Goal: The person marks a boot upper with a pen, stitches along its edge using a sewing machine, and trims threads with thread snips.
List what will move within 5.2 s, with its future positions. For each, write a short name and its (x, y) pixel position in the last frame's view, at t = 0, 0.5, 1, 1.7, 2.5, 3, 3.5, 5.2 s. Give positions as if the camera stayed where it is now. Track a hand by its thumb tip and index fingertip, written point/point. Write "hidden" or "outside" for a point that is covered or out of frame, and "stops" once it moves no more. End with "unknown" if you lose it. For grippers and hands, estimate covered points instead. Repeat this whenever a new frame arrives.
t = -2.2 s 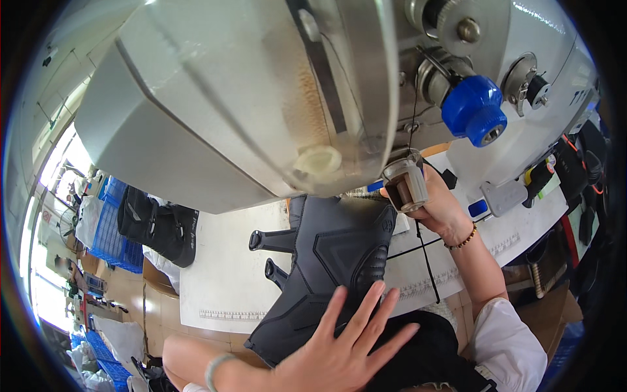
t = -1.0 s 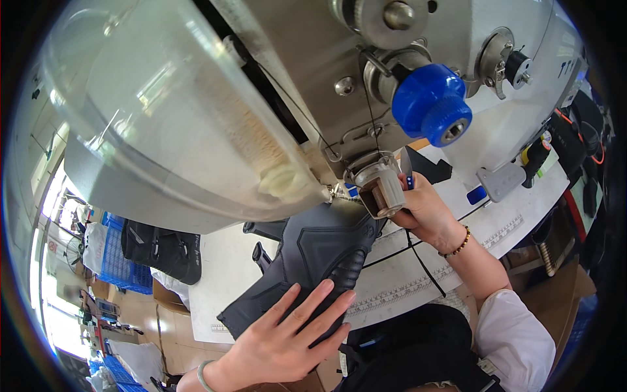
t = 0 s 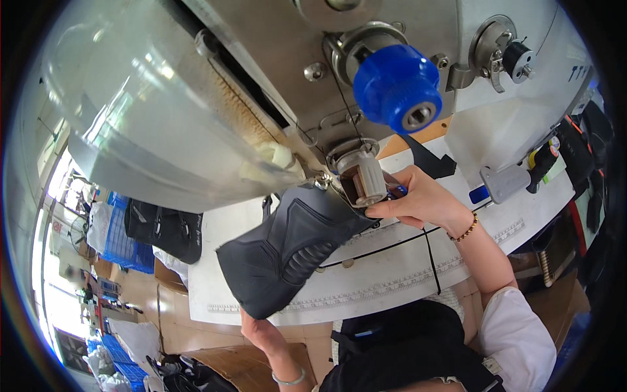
black boot upper: (292, 240) (283, 247) (282, 250) (278, 232) (276, 221) stops
blue-handled thread snips: (396, 191) (389, 197) (391, 198) (392, 201) (376, 209) (375, 209) (376, 209) (389, 208)
left hand: (255, 313)/(253, 296) (262, 298)/(259, 289) (264, 293)/(258, 283) (238, 271)/(234, 266) (234, 258)/(225, 236) (236, 255)/(228, 233) (326, 242)/(325, 220) (336, 227)/(335, 211)
right hand: (372, 216)/(365, 204) (366, 215)/(372, 217) (371, 217)/(389, 222) (366, 218)/(375, 224) (358, 224)/(349, 206) (355, 226)/(345, 217) (357, 226)/(347, 215) (365, 228)/(356, 216)

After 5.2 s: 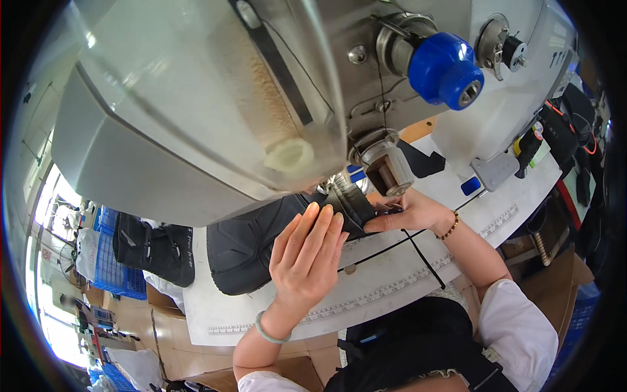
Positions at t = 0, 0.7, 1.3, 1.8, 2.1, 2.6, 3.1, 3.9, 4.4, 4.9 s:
black boot upper: (274, 233) (280, 229) (278, 225) (288, 223) (284, 227) (276, 231) (278, 230) (278, 236) (283, 232) (283, 236)
left hand: (338, 233)/(337, 217) (320, 243)/(330, 222) (321, 236)/(332, 219) (304, 257)/(291, 222) (275, 263)/(240, 230) (331, 254)/(326, 217) (325, 239)/(321, 212) (356, 222)/(349, 208) (230, 264)/(222, 267) (238, 265)/(226, 247)
right hand: (367, 230)/(357, 219) (365, 228)/(350, 212) (363, 232)/(351, 219) (359, 228)/(353, 216) (357, 220)/(355, 211) (360, 223)/(355, 217) (361, 221)/(363, 219) (369, 220)/(359, 211) (365, 218)/(371, 193) (365, 225)/(376, 204)

